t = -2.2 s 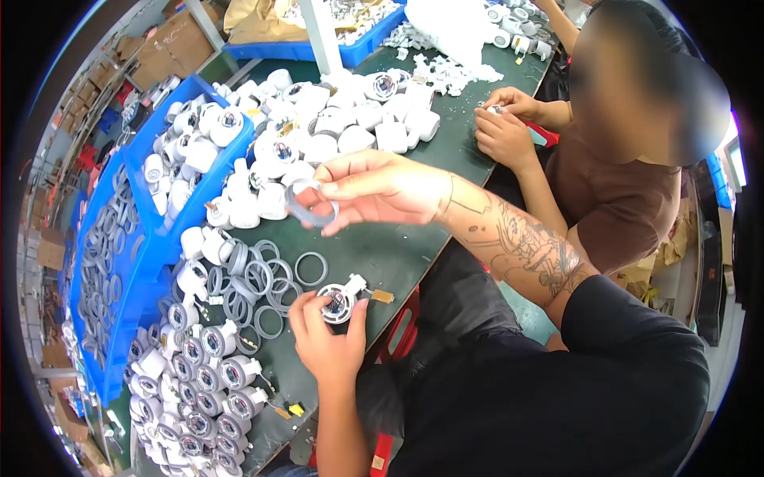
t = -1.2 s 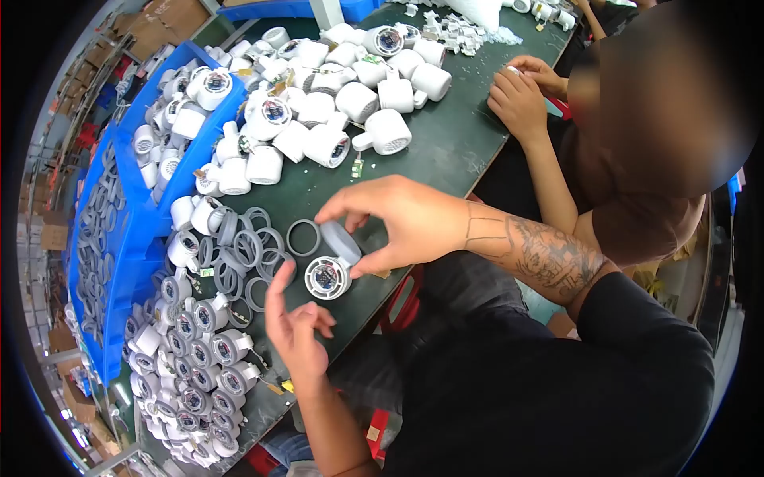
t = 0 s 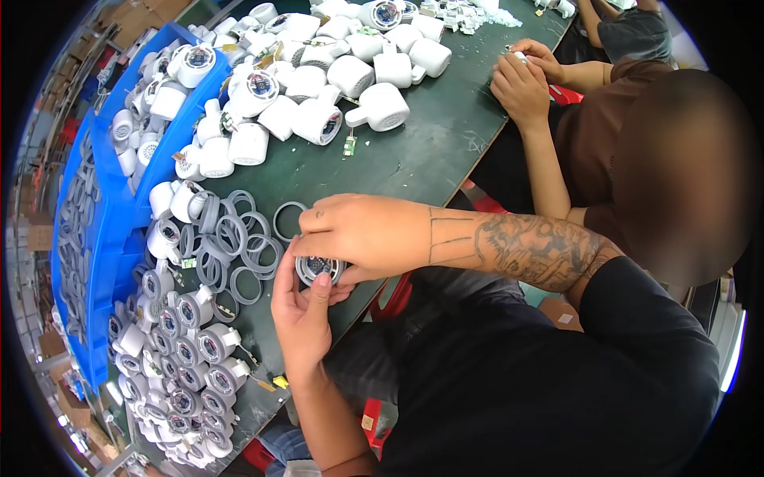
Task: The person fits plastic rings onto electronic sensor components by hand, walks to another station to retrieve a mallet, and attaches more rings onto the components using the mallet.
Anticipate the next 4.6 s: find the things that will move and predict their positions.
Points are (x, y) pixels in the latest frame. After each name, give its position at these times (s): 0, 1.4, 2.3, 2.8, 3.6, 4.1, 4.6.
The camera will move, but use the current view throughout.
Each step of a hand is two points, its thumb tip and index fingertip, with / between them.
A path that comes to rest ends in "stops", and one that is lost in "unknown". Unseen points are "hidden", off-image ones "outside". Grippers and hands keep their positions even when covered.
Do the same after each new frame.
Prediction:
white sensor housing: (320, 267) (315, 268) (268, 335) (135, 353) hidden hidden hidden
gray plastic ring: (319, 267) (314, 268) (269, 335) (140, 359) hidden hidden hidden
white sensor housing: hidden hidden hidden hidden (231, 216) (313, 260) (312, 272)
gray plastic ring: (291, 222) (291, 222) (285, 229) (332, 221) (351, 150) (345, 199) (331, 234)
left hand: (322, 270)/(301, 241) (319, 272)/(301, 244) (301, 331)/(250, 314) (150, 347)/(124, 348) (222, 266)/(206, 260) (312, 325)/(300, 309) (333, 280)/(290, 257)
right hand: (341, 276)/(301, 252) (333, 276)/(303, 247) (286, 247)/(284, 233) (357, 237)/(353, 230) (385, 110)/(331, 118) (364, 232)/(318, 173) (357, 262)/(311, 217)

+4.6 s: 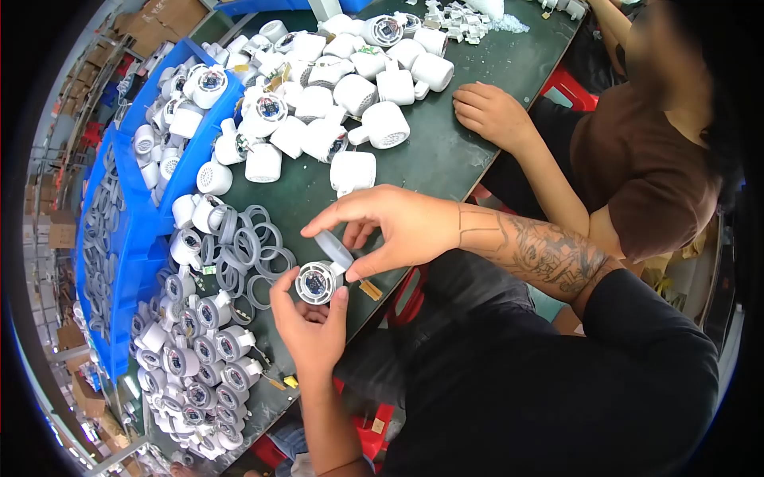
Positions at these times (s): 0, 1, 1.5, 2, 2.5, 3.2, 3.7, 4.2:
white sensor housing: (316, 284) (317, 283) (319, 281) (318, 283) (316, 291) (323, 309) (148, 378) (157, 383)
gray plastic ring: (334, 249) (318, 281) (321, 281) (319, 283) (322, 287) (334, 299) (150, 374) (158, 382)
gray plastic ring: hidden hidden hidden hidden hidden hidden (245, 252) (346, 157)
left hand: (339, 290)/(299, 268) (339, 299)/(309, 268) (339, 298)/(312, 268) (341, 299)/(311, 268) (319, 296)/(308, 265) (353, 318)/(314, 281) (150, 366)/(139, 373) (158, 369)/(139, 372)
right hand: (356, 277)/(314, 235) (346, 291)/(300, 267) (344, 295)/(316, 265) (342, 300)/(319, 268) (331, 307)/(319, 273) (308, 284)/(335, 276) (268, 261)/(265, 255) (361, 190)/(363, 159)

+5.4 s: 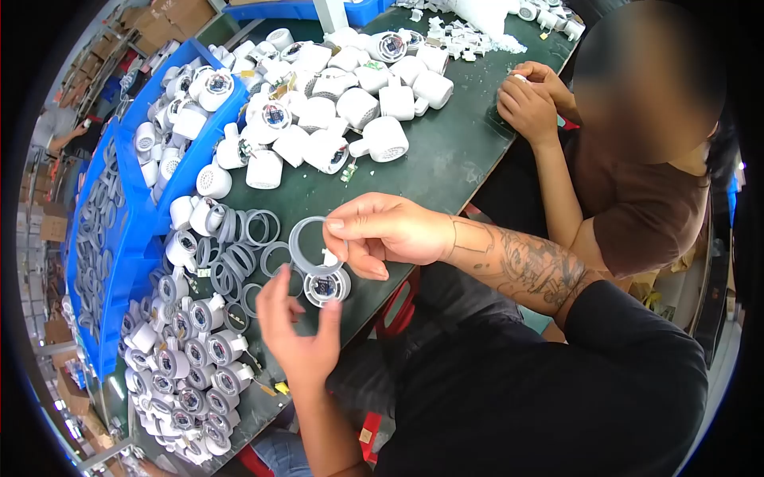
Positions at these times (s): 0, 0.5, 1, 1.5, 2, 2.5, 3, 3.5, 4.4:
white sensor housing: (326, 286) (326, 286) (326, 286) (322, 282) (323, 281) (322, 284) (319, 286) (322, 285) (164, 306)
gray plastic ring: (316, 246) (287, 294) (324, 239) (325, 271) (323, 283) (323, 284) (321, 284) (324, 283) (163, 308)
left hand: (328, 300)/(288, 271) (280, 291)/(299, 294) (351, 300)/(298, 278) (334, 294)/(306, 265) (330, 298)/(306, 266) (334, 291)/(307, 263) (334, 293)/(292, 257) (334, 290)/(314, 268) (171, 295)/(150, 285)
right hand: (328, 221)/(344, 261) (323, 307)/(278, 247) (346, 266)/(307, 220) (348, 287)/(315, 257) (345, 300)/(313, 271) (307, 274)/(324, 258) (304, 274)/(329, 265) (305, 268)/(328, 270) (305, 296)/(304, 292)

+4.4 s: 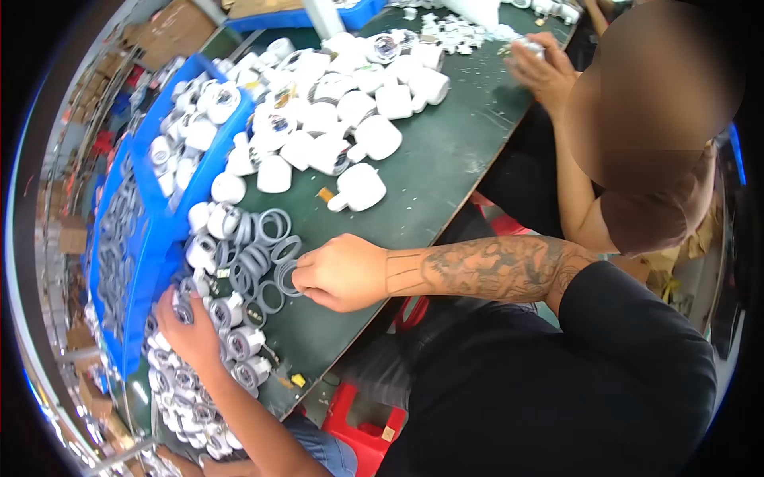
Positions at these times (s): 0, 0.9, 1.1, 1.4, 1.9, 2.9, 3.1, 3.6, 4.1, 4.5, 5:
white sensor housing: (359, 187) (327, 256) (323, 264) (323, 264) (323, 264) (320, 268) (319, 266) (315, 271) stops
gray plastic ring: (291, 278) (325, 242) (316, 251) (313, 284) (331, 264) (319, 263) (316, 261) (316, 275) stops
left hand: (192, 294)/(171, 286) (350, 275)/(346, 262) (315, 296)/(303, 288) (297, 283)/(301, 278) (300, 270)/(302, 256) (329, 284)/(306, 258) (329, 285)/(310, 259) (322, 288)/(308, 260) (329, 279)/(291, 254) (327, 278)/(292, 251) (327, 276)/(314, 256)
right hand: (315, 290)/(314, 286) (358, 265)/(356, 257) (352, 273)/(350, 264) (343, 301)/(300, 276) (357, 293)/(302, 241) (344, 276)/(307, 246) (342, 275)/(304, 246) (339, 284)/(308, 268) (303, 260)/(330, 251) stops

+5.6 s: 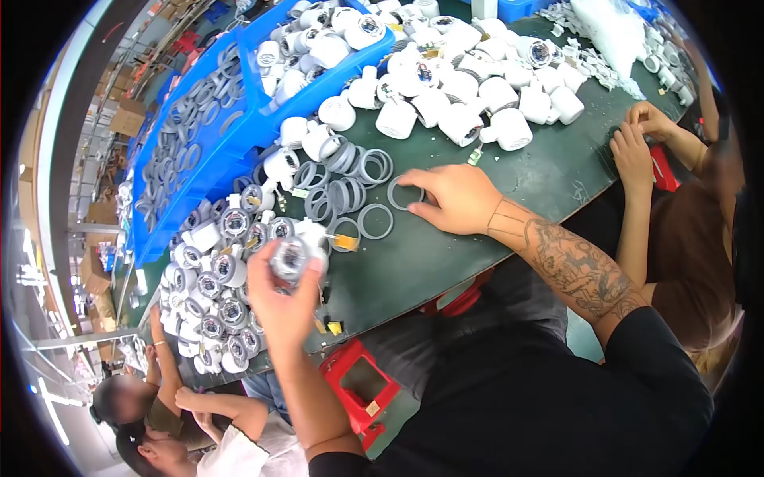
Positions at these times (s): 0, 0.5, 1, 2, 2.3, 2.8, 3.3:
white sensor housing: (295, 256) (219, 261) hidden hidden hidden hidden hidden
gray plastic ring: (290, 259) (228, 244) hidden hidden hidden hidden hidden
left hand: (315, 262)/(282, 243) (256, 242)/(233, 233) (238, 279)/(228, 270) (457, 305)/(463, 295) (471, 331)/(477, 325) (418, 409)/(422, 411) (416, 459)/(423, 453)
right hand: (414, 202)/(414, 191) (419, 208)/(420, 199) (448, 234)/(450, 202) (441, 246)/(451, 220) (443, 237)/(458, 221) (459, 254)/(468, 233) (465, 192)/(469, 182)

